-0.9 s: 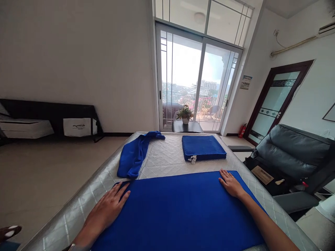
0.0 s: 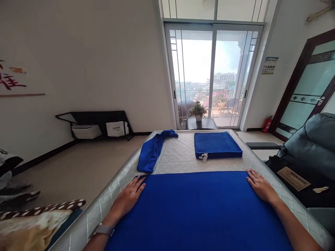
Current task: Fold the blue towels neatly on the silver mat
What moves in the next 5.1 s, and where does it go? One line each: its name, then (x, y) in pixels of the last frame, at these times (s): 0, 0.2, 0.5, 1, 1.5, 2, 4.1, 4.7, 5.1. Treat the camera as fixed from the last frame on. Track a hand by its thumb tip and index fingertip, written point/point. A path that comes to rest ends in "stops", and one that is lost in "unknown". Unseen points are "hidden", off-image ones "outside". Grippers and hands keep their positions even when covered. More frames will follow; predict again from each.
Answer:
right hand: (248, 180)/(247, 172) (249, 180)/(248, 171) (250, 181)/(247, 172) (250, 180)/(248, 172) (179, 184)/(182, 172) (147, 194)/(155, 180) (221, 184)/(221, 173) (117, 230)/(132, 205) (170, 214)/(180, 195)

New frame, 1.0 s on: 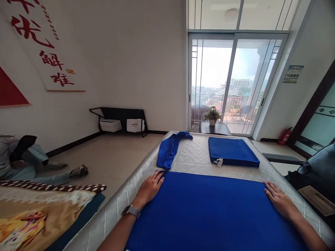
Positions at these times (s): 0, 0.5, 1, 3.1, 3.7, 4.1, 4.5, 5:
right hand: (267, 193)/(264, 184) (197, 184)/(199, 174) (167, 189)/(173, 177) (237, 191)/(236, 181) (143, 216)/(154, 196) (188, 211)/(197, 195) (267, 223)/(266, 207) (282, 227)/(280, 211)

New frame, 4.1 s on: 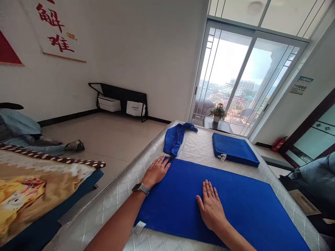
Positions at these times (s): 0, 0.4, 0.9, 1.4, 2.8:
right hand: (197, 196)/(203, 183) (262, 215)/(261, 202) (273, 220)/(273, 207) (276, 219)/(276, 206) (220, 208)/(224, 192)

